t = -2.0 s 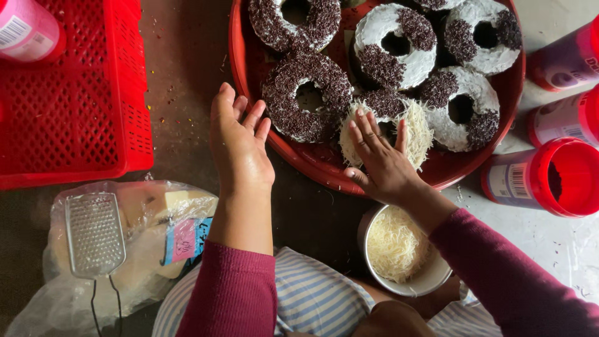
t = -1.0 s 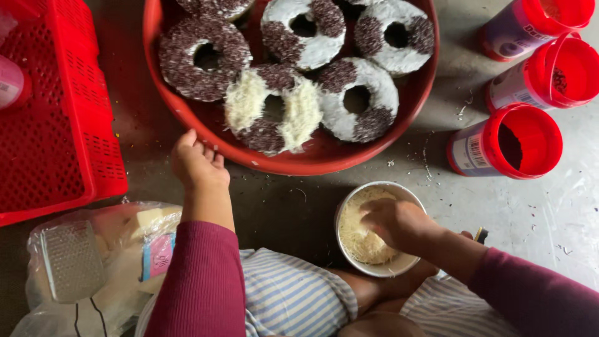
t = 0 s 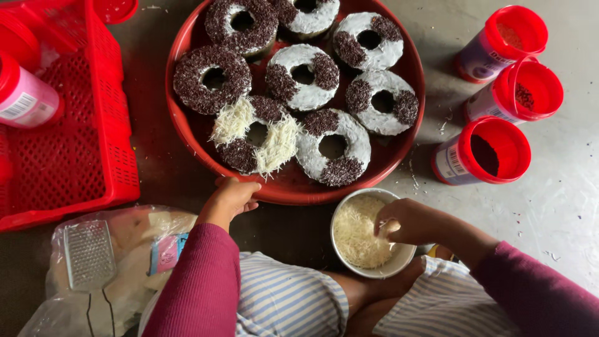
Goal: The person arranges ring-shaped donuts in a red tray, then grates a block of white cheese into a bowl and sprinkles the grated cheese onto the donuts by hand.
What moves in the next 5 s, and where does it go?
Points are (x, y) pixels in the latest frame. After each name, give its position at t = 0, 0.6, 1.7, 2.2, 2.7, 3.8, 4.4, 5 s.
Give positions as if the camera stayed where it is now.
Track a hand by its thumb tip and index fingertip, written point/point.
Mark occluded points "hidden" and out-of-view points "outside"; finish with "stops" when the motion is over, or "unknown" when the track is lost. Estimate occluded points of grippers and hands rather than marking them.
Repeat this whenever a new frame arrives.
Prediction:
pinch of grated cheese: (390, 227) (401, 225) (353, 130) (345, 117) stops
left hand: (256, 186)/(229, 182) (202, 133)/(169, 128) (216, 87)/(200, 82) (213, 87)/(195, 80) (209, 85)/(193, 78) (216, 87)/(201, 78) stops
right hand: (388, 239)/(376, 232) (407, 223)/(397, 218) (362, 130)/(356, 124) (356, 113)/(342, 104) (372, 133)/(360, 112) (377, 139)/(355, 121) (379, 162)/(363, 141) (372, 161)/(353, 143)

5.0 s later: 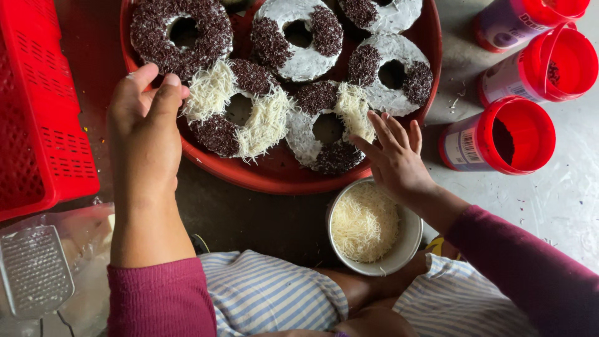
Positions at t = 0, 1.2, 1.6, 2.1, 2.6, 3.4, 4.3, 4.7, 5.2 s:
small pinch of grated cheese: hidden hidden hidden hidden hidden hidden (387, 229) (366, 137) (361, 140)
left hand: (171, 80)/(154, 65) (168, 80)/(155, 67) (171, 81)/(159, 67) (177, 83)/(164, 68) (177, 84)/(165, 70) (177, 81)/(166, 68) (180, 82)/(168, 69) (186, 81)/(175, 68) (186, 77)/(176, 66)
right hand: (379, 159)/(357, 137) (354, 149)/(363, 109) (351, 143)/(358, 103) (345, 136)/(350, 94) (365, 184)/(365, 137) (380, 197)/(373, 186) (389, 231)/(382, 223) (374, 140)/(368, 136) (375, 145)/(366, 127)

